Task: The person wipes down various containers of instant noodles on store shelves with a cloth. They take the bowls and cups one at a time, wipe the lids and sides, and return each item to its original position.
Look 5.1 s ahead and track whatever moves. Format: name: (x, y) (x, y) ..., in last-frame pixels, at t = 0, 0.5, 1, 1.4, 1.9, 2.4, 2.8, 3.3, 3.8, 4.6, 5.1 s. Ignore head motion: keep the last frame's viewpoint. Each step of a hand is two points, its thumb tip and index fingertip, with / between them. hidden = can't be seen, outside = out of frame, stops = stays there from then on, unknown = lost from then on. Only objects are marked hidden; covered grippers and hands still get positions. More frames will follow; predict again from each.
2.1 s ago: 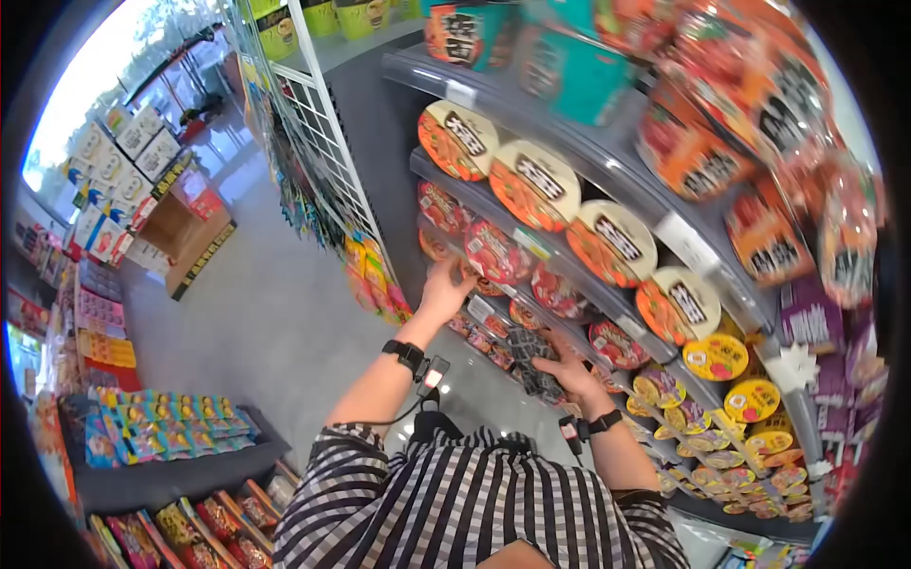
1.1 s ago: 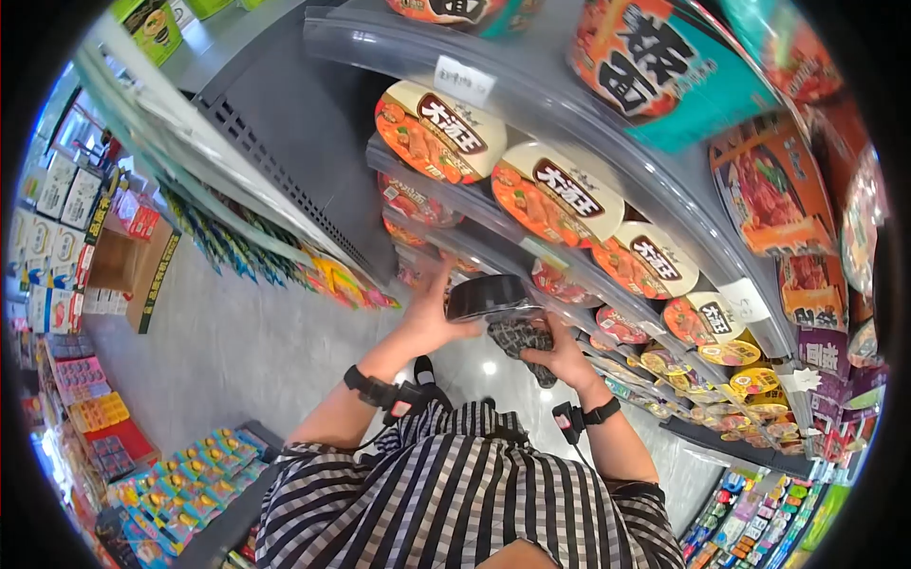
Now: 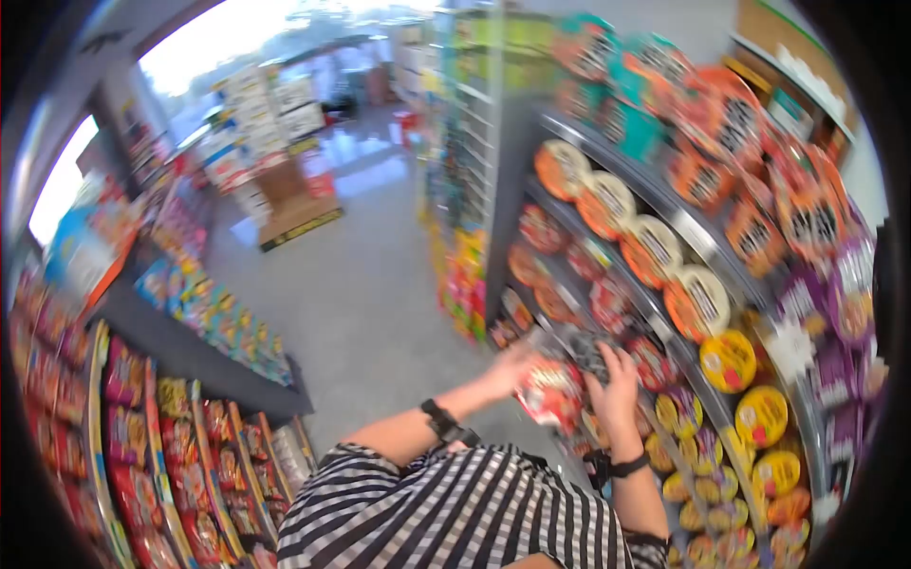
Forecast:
dark grey checked cloth: (585, 351) (563, 330) (551, 378) (540, 416) (599, 444) (597, 445) (566, 419) (558, 403) (557, 404) (561, 416) (600, 459)
black noodle bowl with red lid: (549, 390) (489, 321) (541, 347) (550, 353) (520, 318) (563, 268) (578, 267) (576, 273) stops
left hand: (530, 356)/(535, 352) (458, 306)/(471, 302) (505, 325)/(524, 331) (521, 319)/(533, 325) (503, 312)/(503, 281) (546, 260)/(559, 235) (557, 258)/(577, 241) (567, 248)/(573, 237) (566, 239)/(565, 238) (606, 299)/(613, 281) (636, 360)/(653, 336)
right hand: (584, 380)/(596, 349) (558, 347)/(565, 320) (575, 332)/(549, 322) (548, 379)/(540, 366) (610, 440)/(604, 430) (606, 442)/(602, 437) (574, 418)/(573, 414) (563, 402)/(564, 402) (560, 402)/(565, 406) (567, 411)/(574, 416) (605, 453)/(609, 453)

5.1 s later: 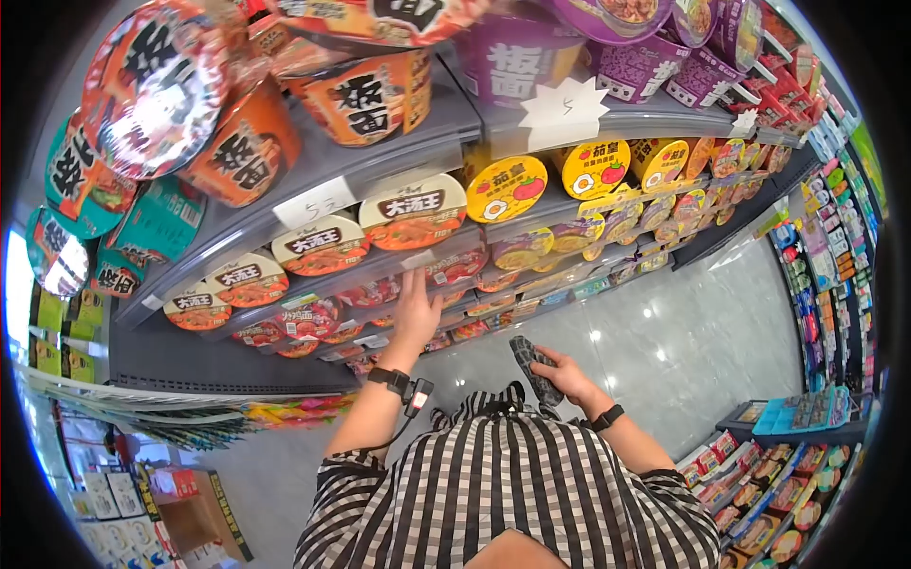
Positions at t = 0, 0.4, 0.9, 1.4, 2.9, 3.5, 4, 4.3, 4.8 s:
dark grey checked cloth: (535, 370) (563, 354) (548, 351) (528, 353) (463, 360) (509, 373) (538, 380) (561, 385) (561, 380)
black noodle bowl with red lid: (457, 265) (457, 270) (454, 282) (463, 286) (425, 335) (466, 353) (448, 284) (452, 275) (450, 273)
left hand: (439, 297)/(420, 265) (447, 265)/(434, 268) (445, 279)/(427, 265) (448, 311)/(437, 273) (384, 343)/(392, 330) (421, 349)/(431, 341) (435, 318)/(431, 285) (435, 298)/(433, 268) (439, 264)/(430, 267)
right hand: (531, 368)/(532, 351) (561, 351)/(557, 337) (546, 349)/(543, 332) (525, 352)/(526, 333) (483, 377)/(461, 352) (482, 335)/(463, 336) (537, 375)/(535, 366) (558, 382)/(560, 367) (559, 377)/(561, 359)

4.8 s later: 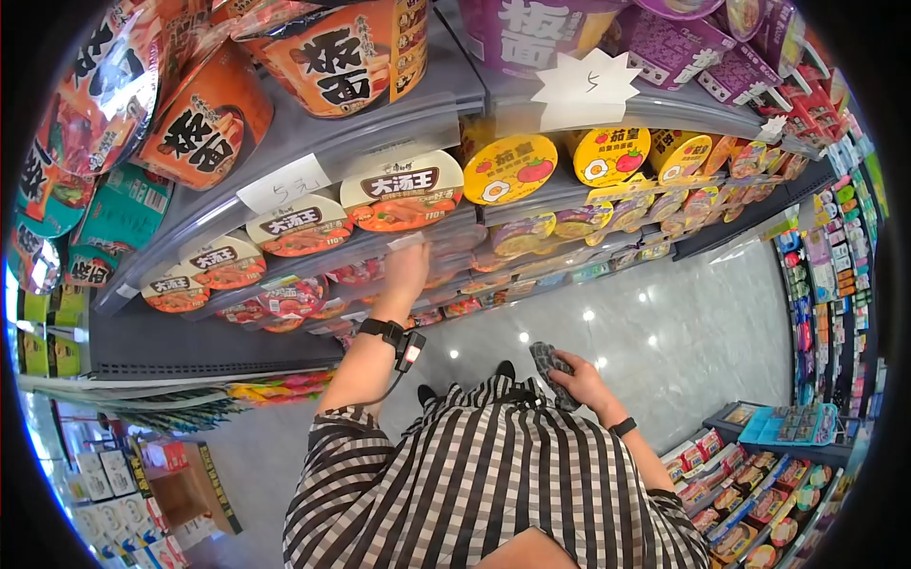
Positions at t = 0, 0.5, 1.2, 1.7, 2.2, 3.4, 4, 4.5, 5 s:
dark grey checked cloth: (554, 376) (550, 367) (537, 255) (547, 333) (465, 423) (404, 394) (359, 425) (342, 443) (349, 446)
purple and yellow noodle cup: (521, 233) (521, 233) (522, 233) (522, 286) (439, 362) (332, 422) (344, 368) (345, 355) (391, 426)
left hand: (431, 245)/(422, 247) (436, 273)/(425, 250) (503, 258)/(500, 247) (516, 334)/(479, 279) (425, 413)/(401, 339) (302, 460)/(301, 389) (292, 386)/(322, 356) (287, 384)/(319, 353) (345, 404)/(347, 361)
right hand: (553, 373)/(556, 354) (548, 368)/(554, 345) (539, 261)/(553, 211) (557, 351)/(566, 288) (488, 439)/(472, 381) (412, 412)/(407, 363) (389, 448)/(357, 414) (384, 459)/(339, 438) (391, 451)/(343, 440)

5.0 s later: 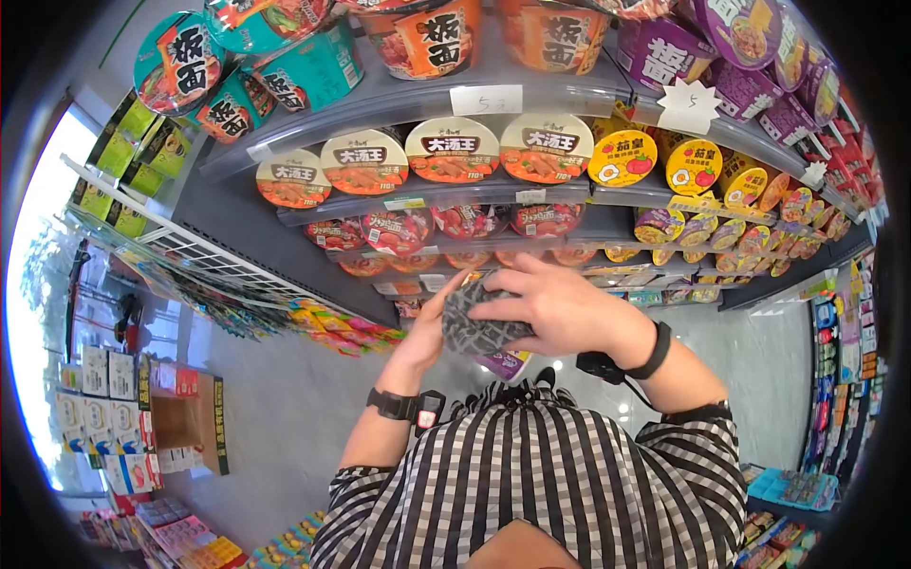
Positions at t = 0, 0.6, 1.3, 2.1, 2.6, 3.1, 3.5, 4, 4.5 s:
dark grey checked cloth: (481, 319) (520, 324) (522, 249) (546, 262) (543, 336) (539, 325) (552, 347) (580, 389) (616, 361)
purple and yellow noodle cup: (491, 341) (465, 271) (470, 294) (478, 307) (509, 288) (482, 271) (478, 278) (508, 355) (605, 306)
left hand: (460, 304)/(465, 274) (414, 287)/(430, 255) (461, 326)/(420, 268) (416, 310)/(450, 288) (500, 334)/(461, 258) (473, 306)/(454, 263) (480, 337)/(434, 257) (464, 383)/(494, 308) (567, 306)/(560, 273)
right hand: (515, 334)/(483, 307) (526, 280)/(499, 283) (535, 286)/(532, 235) (548, 273)/(545, 244) (545, 286)/(525, 284) (536, 286)/(516, 286) (559, 333)/(543, 326) (554, 361)/(539, 350) (614, 333)/(603, 337)

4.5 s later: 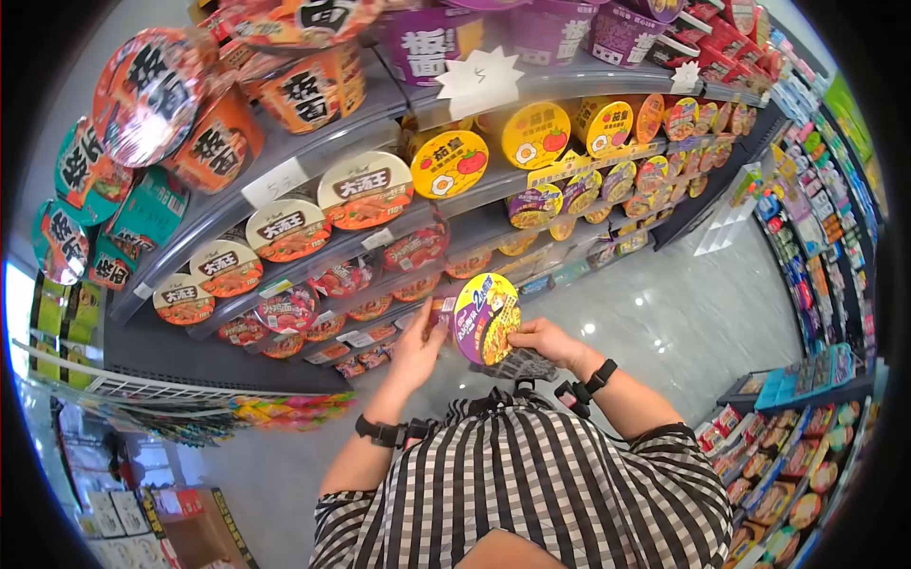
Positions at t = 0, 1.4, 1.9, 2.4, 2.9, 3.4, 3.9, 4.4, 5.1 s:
dark grey checked cloth: (521, 364) (504, 270) (511, 276) (517, 271) (554, 245) (561, 230) (564, 242) (554, 243) (591, 270)
purple and yellow noodle cup: (480, 319) (484, 234) (484, 237) (484, 231) stops
purple and yellow noodle cup: (534, 206) (534, 206) (534, 206) (534, 206) (534, 206) (534, 206) (536, 207) (535, 209) (550, 223)
left hand: (444, 331)/(428, 301) (467, 249)/(464, 253) (461, 253)/(457, 257) (458, 248)/(452, 255) (462, 262)/(453, 265) (500, 267)/(494, 268) (532, 230)/(516, 210) (535, 214)/(516, 199) (569, 249)/(560, 224)
right hand: (507, 338)/(499, 345) (500, 247)/(503, 246) (504, 257)/(510, 238) (509, 252)/(514, 227) (550, 230)/(556, 206) (556, 211)/(564, 191) (560, 220)/(565, 204) (553, 220)/(548, 219) (577, 244)/(575, 227)

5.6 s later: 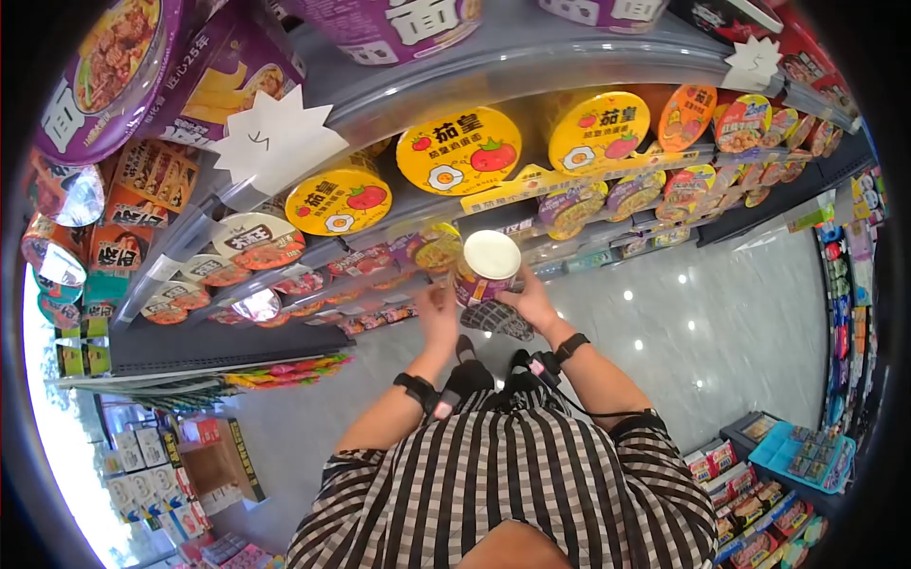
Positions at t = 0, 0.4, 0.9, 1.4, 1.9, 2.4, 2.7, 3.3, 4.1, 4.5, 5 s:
dark grey checked cloth: (498, 320) (518, 344) (497, 401) (319, 470) (474, 329) (484, 405) (338, 441) (409, 415) (352, 439) (301, 450) (358, 414)
purple and yellow noodle cup: (487, 267) (488, 294) (447, 341) (306, 316) (415, 277) (410, 351) (405, 361) (388, 485) (303, 470) (254, 447) (306, 429)
left hand: (464, 287)/(458, 279) (454, 294)/(469, 287) (414, 335)/(440, 326) (259, 384)/(317, 320) (335, 279)/(391, 257) (393, 344)/(410, 330) (395, 376)/(411, 366) (371, 436)/(389, 430) (277, 486)/(304, 432) (276, 480)/(229, 416) (277, 451)/(257, 397)
right hand: (496, 296)/(510, 258) (513, 322)/(516, 270) (499, 394)/(464, 368) (350, 470)/(317, 462) (477, 316)/(491, 253) (503, 389)/(479, 357) (373, 467)/(349, 446) (415, 426)/(408, 418) (344, 454)/(343, 409) (298, 479)/(298, 424) (354, 405)/(336, 381)

